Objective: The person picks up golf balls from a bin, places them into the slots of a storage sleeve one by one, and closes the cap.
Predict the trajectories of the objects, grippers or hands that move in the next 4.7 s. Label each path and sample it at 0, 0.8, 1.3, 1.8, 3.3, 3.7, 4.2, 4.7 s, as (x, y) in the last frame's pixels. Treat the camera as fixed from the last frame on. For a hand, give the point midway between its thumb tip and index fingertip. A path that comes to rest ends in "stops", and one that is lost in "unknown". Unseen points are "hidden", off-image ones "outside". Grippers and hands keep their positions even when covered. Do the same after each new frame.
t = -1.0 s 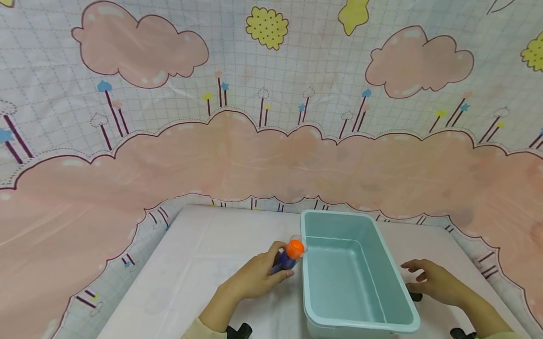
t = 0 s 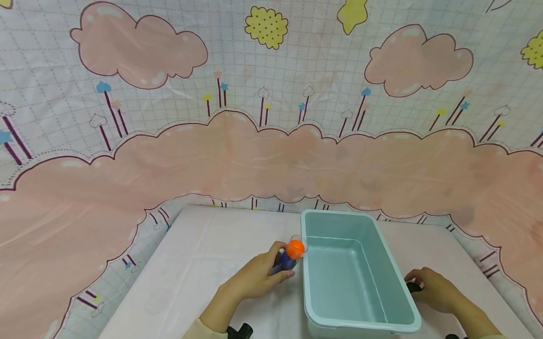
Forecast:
black sleeve cap: (414, 287) (414, 279) (417, 271) (413, 255) (323, 237) (307, 239) (299, 244) (296, 239)
right hand: (398, 288) (400, 279) (404, 271) (396, 256) (315, 238) (304, 242) (296, 248) (291, 242)

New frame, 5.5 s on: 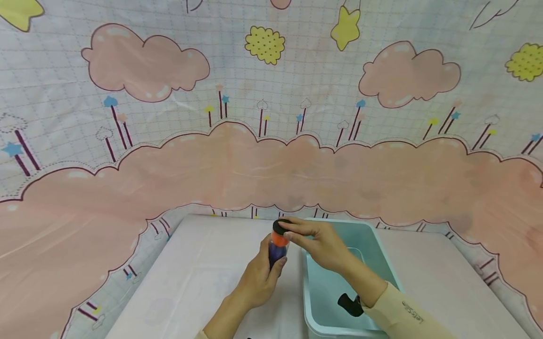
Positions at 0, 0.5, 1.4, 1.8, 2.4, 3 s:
clear storage sleeve filled with golf balls: (277, 250) (271, 246) (274, 252) (274, 256) (277, 259) (277, 261)
black sleeve cap: (281, 226) (275, 221) (278, 231) (277, 234) (278, 240) (278, 242)
right hand: (277, 230) (269, 226) (271, 237) (274, 244) (277, 251) (277, 255)

